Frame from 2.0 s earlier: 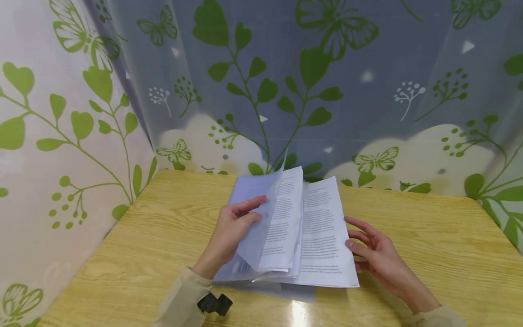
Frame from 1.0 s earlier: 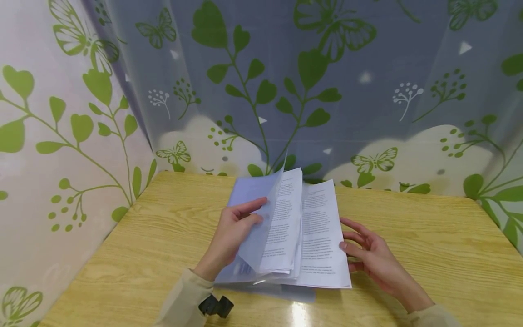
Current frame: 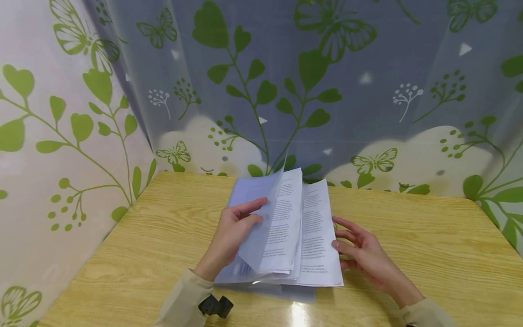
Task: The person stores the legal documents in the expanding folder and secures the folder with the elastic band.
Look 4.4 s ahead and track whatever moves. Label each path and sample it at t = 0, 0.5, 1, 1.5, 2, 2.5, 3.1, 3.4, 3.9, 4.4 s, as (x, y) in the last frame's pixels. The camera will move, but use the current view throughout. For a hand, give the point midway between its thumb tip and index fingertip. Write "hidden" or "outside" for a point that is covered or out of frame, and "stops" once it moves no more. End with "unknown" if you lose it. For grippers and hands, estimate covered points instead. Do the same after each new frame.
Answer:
right hand: (329, 226) (326, 226) (322, 226) (318, 226) (316, 227) (314, 227) (310, 228) (309, 227) (307, 226) (305, 225)

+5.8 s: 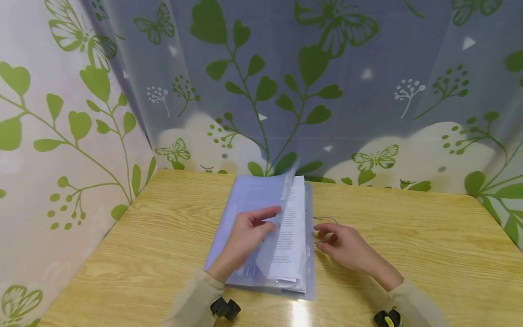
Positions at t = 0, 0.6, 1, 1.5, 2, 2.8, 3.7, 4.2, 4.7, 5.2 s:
thin elastic cord loop: (326, 219) (324, 228) (327, 229) (327, 233) (326, 235) (320, 232) (305, 228) (297, 227) (291, 225) (289, 226)
left hand: (277, 214) (287, 224) (292, 228) (296, 234) (302, 238) (290, 246) (281, 246) stops
right hand: (313, 233) (322, 227) (332, 224) (331, 232) (327, 230) (318, 224) (299, 221) (293, 223) (290, 223) (288, 223)

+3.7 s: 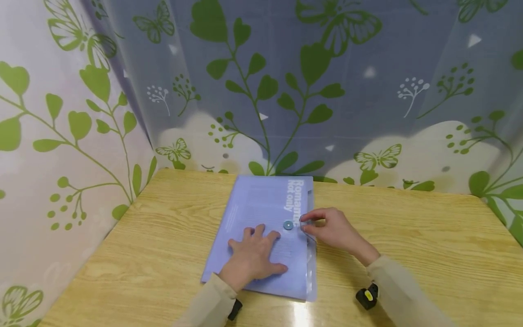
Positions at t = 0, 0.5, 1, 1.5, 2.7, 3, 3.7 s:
thin elastic cord loop: (306, 229) (298, 227) (293, 226) stops
right hand: (301, 222) (294, 223) (291, 223) stops

